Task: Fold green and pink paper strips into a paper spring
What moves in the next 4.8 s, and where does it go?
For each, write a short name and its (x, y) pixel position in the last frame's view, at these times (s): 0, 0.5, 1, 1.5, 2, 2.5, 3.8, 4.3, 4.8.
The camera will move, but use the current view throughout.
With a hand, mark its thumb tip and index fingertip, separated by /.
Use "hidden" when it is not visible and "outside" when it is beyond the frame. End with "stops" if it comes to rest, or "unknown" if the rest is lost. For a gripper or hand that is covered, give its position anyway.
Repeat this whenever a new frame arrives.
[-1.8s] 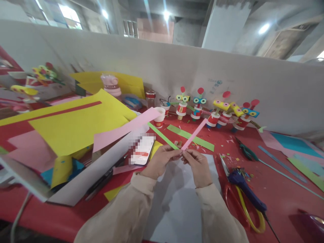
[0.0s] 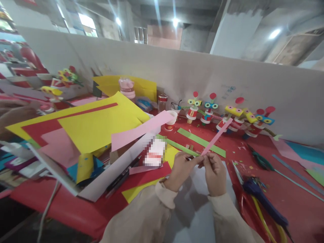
joined green and pink paper strips: (202, 156) (200, 156) (196, 152) (198, 153) (197, 155) (199, 153) (199, 157) stops
left hand: (204, 159)/(202, 165) (203, 157)/(202, 158) (197, 152)/(197, 153) (198, 155)/(195, 151) (198, 155)/(196, 156) (200, 156)/(198, 155) (200, 157)/(196, 155) (199, 155)/(195, 151) (201, 157)/(201, 154)
right hand: (204, 157)/(203, 160) (203, 156)/(201, 158) (199, 158)/(198, 151) (201, 157)/(198, 155) (198, 158)/(197, 155) (200, 157)/(198, 154) (198, 158)/(196, 156) (201, 155)/(197, 155) (202, 154)/(199, 159)

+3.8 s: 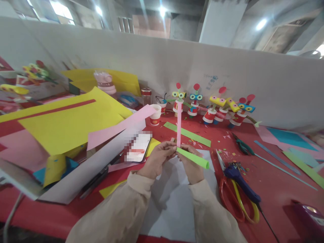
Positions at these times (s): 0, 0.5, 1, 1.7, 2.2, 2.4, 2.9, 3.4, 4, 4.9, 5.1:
left hand: (179, 148)/(176, 146) (178, 146)/(175, 143) (179, 148)/(180, 145) (175, 145)/(174, 145) (176, 146)/(175, 148) (176, 146)/(175, 147) (177, 146)/(176, 146) (180, 148)/(178, 145) (177, 146)/(176, 152) (179, 147)/(179, 154) (181, 148)/(180, 155)

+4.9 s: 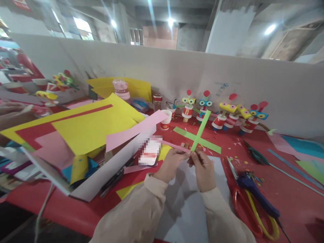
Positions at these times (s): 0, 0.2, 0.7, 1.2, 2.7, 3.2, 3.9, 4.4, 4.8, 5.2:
left hand: (193, 152)/(192, 159) (195, 153)/(193, 161) (193, 153)/(193, 159) (190, 151)/(190, 154) (191, 154)/(190, 155) (192, 152)/(191, 159) (193, 151)/(192, 156) (192, 154)/(191, 152) (193, 155)/(191, 154) (191, 153)/(189, 151)

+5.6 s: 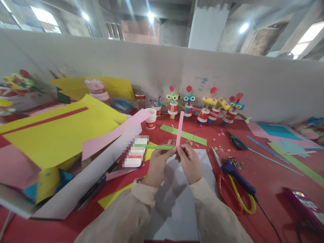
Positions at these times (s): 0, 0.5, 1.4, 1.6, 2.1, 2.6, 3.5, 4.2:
right hand: (178, 148)/(176, 151) (179, 148)/(180, 152) (177, 149)/(176, 148) (179, 148)/(177, 151) (181, 147)/(180, 151) (174, 153)/(174, 147) stops

